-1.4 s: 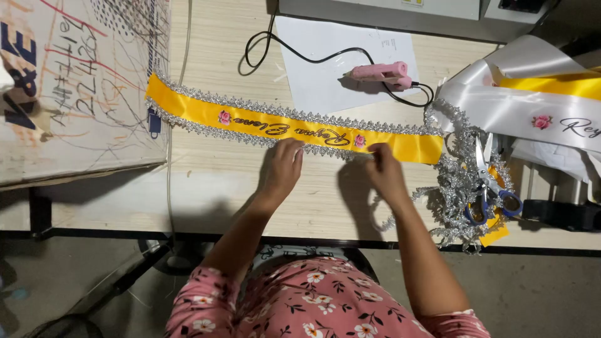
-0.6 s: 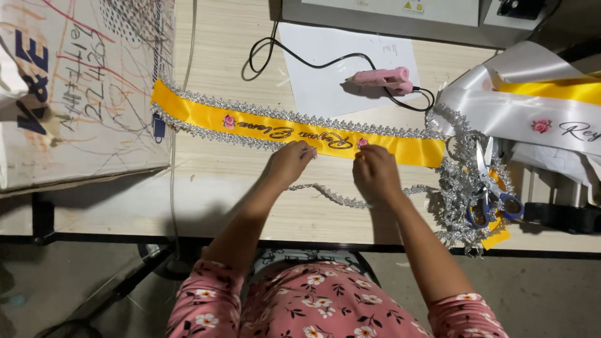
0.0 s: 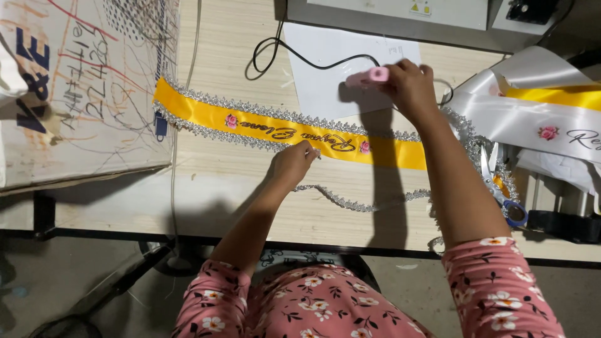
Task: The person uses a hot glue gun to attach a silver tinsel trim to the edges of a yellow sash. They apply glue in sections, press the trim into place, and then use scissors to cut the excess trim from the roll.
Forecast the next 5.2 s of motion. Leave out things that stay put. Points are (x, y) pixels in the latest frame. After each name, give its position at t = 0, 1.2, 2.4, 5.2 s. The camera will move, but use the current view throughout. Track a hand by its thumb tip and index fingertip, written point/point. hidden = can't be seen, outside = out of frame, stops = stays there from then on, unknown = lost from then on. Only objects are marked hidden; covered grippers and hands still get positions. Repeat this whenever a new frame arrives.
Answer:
pink hot glue gun: (374, 77) (437, 68) (453, 62) hidden
white paper sheet: (351, 69) (351, 69) (351, 69) (407, 73)
left hand: (318, 152)/(309, 156) (316, 152)/(307, 154) (315, 159)/(312, 156) (407, 130)/(414, 101)
right hand: (381, 86)/(383, 74) (432, 79)/(431, 68) (456, 69)/(446, 59) unknown

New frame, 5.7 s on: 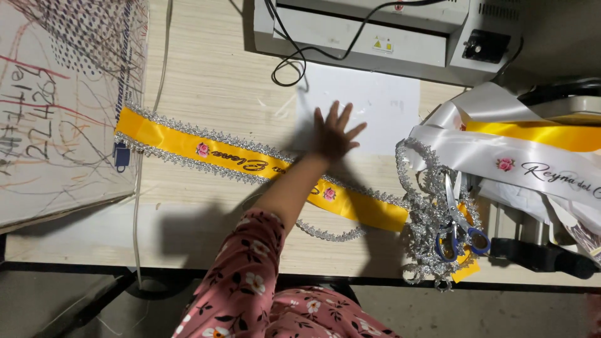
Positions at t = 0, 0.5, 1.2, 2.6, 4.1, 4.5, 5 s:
yellow satin sash with lettering: (266, 167) (266, 167) (266, 167) (266, 167) (260, 161) (264, 156) (261, 155)
silver tinsel trim: (333, 237) (333, 237) (333, 237) (333, 237) (319, 226) stops
white paper sheet: (359, 109) (327, 104) stops
left hand: (357, 144)/(364, 121) (325, 142)/(340, 131) (230, 165)/(243, 161) (269, 150)/(288, 141) (278, 192)/(274, 183) (268, 177)/(263, 175) (273, 173)/(266, 169)

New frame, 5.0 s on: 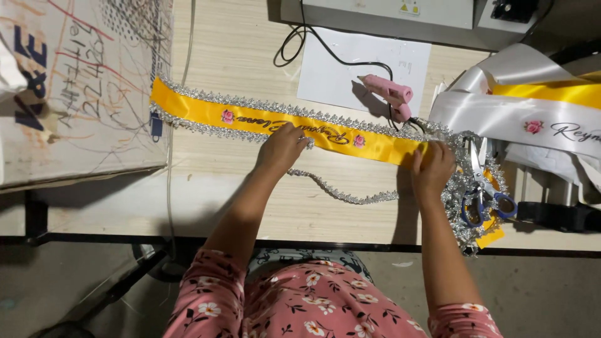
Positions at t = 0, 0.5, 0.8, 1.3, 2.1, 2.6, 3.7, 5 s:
pink hot glue gun: (390, 92) (392, 93) (385, 81) (490, 32) (361, 125) (352, 131) (337, 129) (355, 133)
right hand: (420, 149)/(431, 143) (389, 111)/(413, 89) (389, 92)/(393, 79) (482, 46)/(486, 31) (368, 132)/(364, 125) (354, 138)/(351, 130) (340, 137)/(347, 128) (358, 141)/(363, 134)

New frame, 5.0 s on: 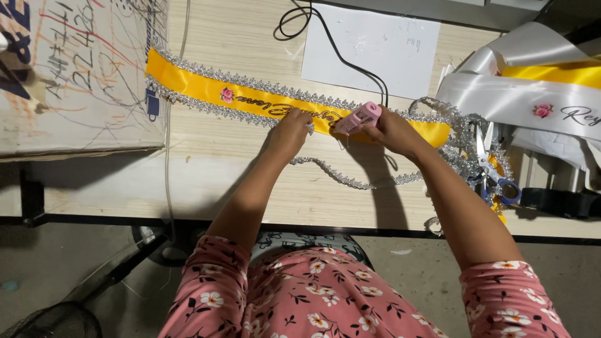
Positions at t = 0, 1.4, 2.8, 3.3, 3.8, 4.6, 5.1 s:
yellow satin sash with lettering: (293, 105) (293, 105) (302, 107) (314, 111) (311, 107) stops
silver tinsel trim: (353, 183) (352, 183) (380, 177) (348, 176) (359, 165) (369, 171) (368, 172)
pink hot glue gun: (360, 119) (382, 127) (405, 58) stops
left hand: (307, 128)/(309, 121) (306, 127)/(307, 120) (324, 142)/(323, 142) (312, 142)/(324, 128) (311, 142)/(329, 127) (306, 141)/(326, 127) (305, 139)/(325, 125)
right hand: (362, 128)/(367, 120) (386, 138)/(393, 125) (332, 137)/(321, 147) (351, 151)/(349, 150) (377, 150)/(374, 157) (375, 142)/(379, 151) (373, 139)/(379, 148)

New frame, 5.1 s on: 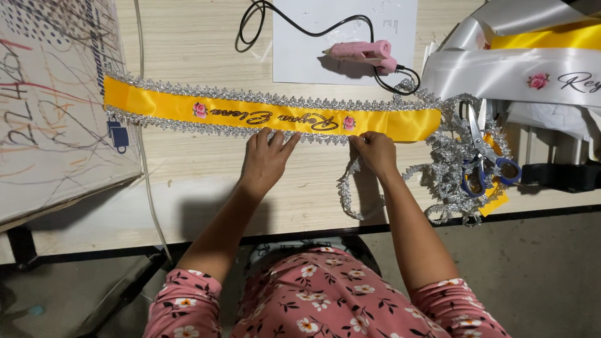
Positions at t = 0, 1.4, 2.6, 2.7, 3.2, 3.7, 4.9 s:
silver tinsel trim: (349, 172) (349, 169) (349, 167) (350, 167) (350, 176) (371, 150) (372, 157)
left hand: (279, 149)/(297, 132) (323, 159)/(319, 134) (341, 165)/(340, 132) (341, 166)/(341, 132) (341, 162)/(341, 131) (331, 166)/(320, 137) (161, 139)/(165, 136)
right hand: (351, 137)/(360, 144) (351, 136)/(356, 145) (348, 134)/(354, 144) (349, 134)/(354, 146) (362, 147)/(364, 142) (341, 161)/(342, 138) (337, 149)/(341, 153)

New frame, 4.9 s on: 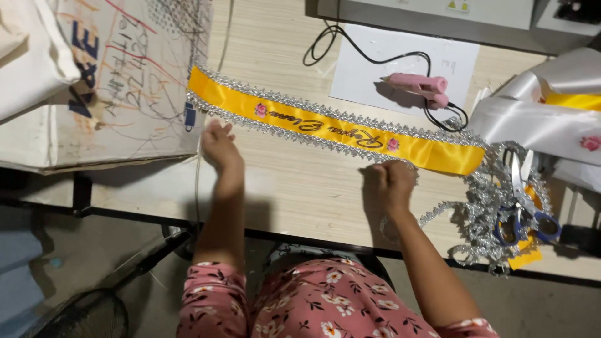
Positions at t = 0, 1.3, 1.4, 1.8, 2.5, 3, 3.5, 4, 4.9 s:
yellow satin sash with lettering: (328, 128) (266, 131) stops
silver tinsel trim: (413, 178) (359, 177) (363, 178) (376, 183) (386, 160) (399, 154) (396, 149) (396, 149) (368, 206)
left hand: (218, 122)/(222, 120) (231, 134)/(225, 132) (277, 148)/(277, 144) (320, 163)/(326, 150) (318, 162)/(323, 149) (318, 162)/(324, 149) (318, 163)/(324, 148) (317, 162)/(323, 148) (333, 169)/(324, 161)
right hand: (379, 165)/(383, 169) (362, 177)/(377, 172) (361, 177)/(371, 172) (390, 166)/(397, 161) (391, 164)/(391, 160) (409, 152)/(410, 156) (405, 146)/(411, 146) (404, 146)/(413, 144) (313, 196)/(315, 189)

